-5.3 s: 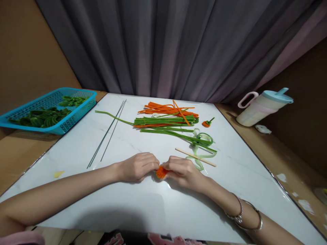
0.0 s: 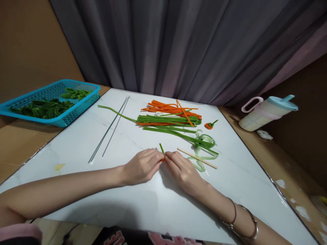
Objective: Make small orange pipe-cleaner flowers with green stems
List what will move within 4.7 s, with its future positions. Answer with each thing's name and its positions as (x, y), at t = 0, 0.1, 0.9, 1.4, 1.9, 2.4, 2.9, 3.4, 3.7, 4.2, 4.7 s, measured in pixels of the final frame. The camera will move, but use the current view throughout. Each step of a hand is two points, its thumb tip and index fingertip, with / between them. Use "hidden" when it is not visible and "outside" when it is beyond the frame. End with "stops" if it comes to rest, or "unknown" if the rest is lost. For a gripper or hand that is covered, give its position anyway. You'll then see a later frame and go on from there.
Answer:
left hand: (160, 163)/(166, 162) (160, 163)/(166, 161) (166, 158)/(168, 161) (167, 159)/(169, 160) (165, 153)/(166, 158) (163, 151)/(167, 158) (164, 152)/(166, 159) (166, 155)/(168, 162) (165, 155)/(166, 162) (166, 160)/(168, 166) (168, 159)/(168, 165)
right hand: (169, 163)/(162, 161) (169, 162)/(162, 161) (173, 159)/(168, 158) (172, 161)/(165, 159) (170, 160)/(169, 154) (171, 157)/(165, 155) (167, 158)/(163, 152) (171, 158)/(162, 158) (171, 160)/(164, 159) (170, 162)/(164, 160) (173, 164)/(164, 162)

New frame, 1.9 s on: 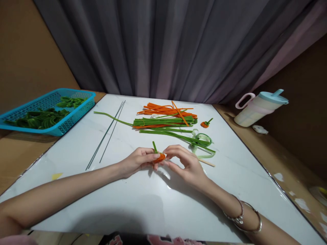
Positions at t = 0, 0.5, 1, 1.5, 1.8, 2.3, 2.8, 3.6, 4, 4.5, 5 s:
orange pipe-cleaner flower with green stem: (159, 157) (159, 156) (160, 157) (159, 160) (159, 160) (159, 162) stops
left hand: (160, 155)/(162, 160) (159, 153)/(163, 159) (160, 154)/(163, 161) (161, 157)/(164, 163) (161, 156)/(162, 164) (162, 161)/(164, 168) (163, 161)/(165, 167) (164, 164)/(163, 168) (164, 165)/(165, 169) stops
right hand: (165, 162)/(164, 155) (167, 158)/(161, 157) (163, 159)/(159, 154) (167, 160)/(158, 160) (166, 161)/(160, 161) (166, 164)/(160, 162) (168, 165)/(160, 164) (166, 166)/(160, 168) (164, 166)/(162, 169) stops

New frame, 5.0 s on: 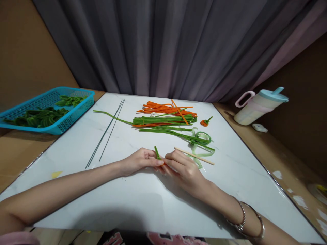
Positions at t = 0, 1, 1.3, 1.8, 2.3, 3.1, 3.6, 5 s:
orange pipe-cleaner flower with green stem: (160, 161) (158, 155) (160, 158) (162, 158) (161, 161) (160, 167) (162, 169) (160, 159)
left hand: (164, 163)/(166, 166) (159, 147)/(165, 160) (158, 145)/(165, 163) (163, 157)/(167, 169) (164, 162)/(160, 173) (163, 167)/(158, 178) (164, 168)/(160, 174) (162, 158)/(160, 162)
right hand: (164, 164)/(162, 168) (165, 162)/(159, 150) (164, 163)/(158, 151) (163, 165)/(159, 149) (161, 169)/(160, 159) (162, 178)/(157, 162) (161, 177)/(156, 164) (173, 158)/(165, 158)

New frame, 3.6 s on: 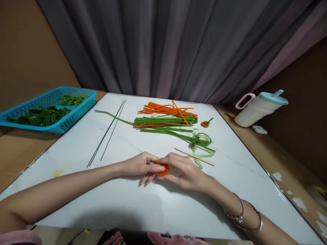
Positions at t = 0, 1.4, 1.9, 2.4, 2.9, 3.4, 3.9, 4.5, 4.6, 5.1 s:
orange pipe-cleaner flower with green stem: (163, 169) (162, 159) stops
left hand: (165, 168)/(161, 174) (163, 159)/(161, 162) (164, 160)/(162, 163) stops
right hand: (162, 177)/(157, 163) (174, 158)/(166, 158) (177, 159)/(166, 162) (178, 161)/(164, 164) (171, 157)/(167, 159) (172, 158)/(166, 162) (173, 157)/(167, 160) (171, 161)/(167, 161) (172, 160)/(167, 161) (177, 159)/(167, 162)

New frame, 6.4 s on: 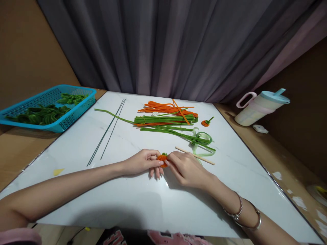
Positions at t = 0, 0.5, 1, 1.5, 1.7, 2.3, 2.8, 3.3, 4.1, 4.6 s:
orange pipe-cleaner flower with green stem: (163, 161) (163, 157) (164, 159) (164, 158) (163, 159) (158, 150) (158, 146) (158, 147) (159, 156) (157, 162)
left hand: (166, 162)/(163, 165) (164, 150)/(165, 161) (164, 153)/(167, 164) (164, 155)/(166, 165) (163, 157)/(161, 155) (157, 149)/(158, 150) (158, 144)/(158, 145) (159, 147)/(160, 147) (159, 157)/(160, 153) (160, 162)/(158, 162)
right hand: (168, 162)/(170, 167) (169, 156)/(167, 157) (162, 167)/(160, 152) (165, 164)/(162, 154) (165, 165)/(160, 155) (164, 154)/(160, 153) (163, 150)/(159, 148) (165, 149)/(160, 149) (166, 156)/(160, 157) (163, 163)/(159, 166)

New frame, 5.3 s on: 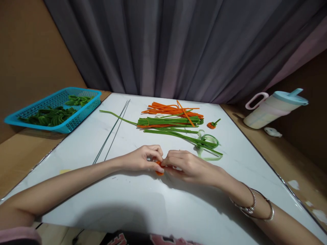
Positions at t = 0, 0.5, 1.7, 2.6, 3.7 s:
orange pipe-cleaner flower with green stem: (159, 167) (159, 168) (158, 175) (160, 173) (161, 161)
left hand: (164, 171)/(162, 170) (163, 171)/(161, 172) (163, 178)/(156, 178) (164, 178)/(162, 174) (164, 174)/(166, 157)
right hand: (166, 169)/(163, 172) (163, 170)/(161, 173) (165, 176)/(161, 178) (165, 174)/(163, 177) (169, 159)/(167, 160)

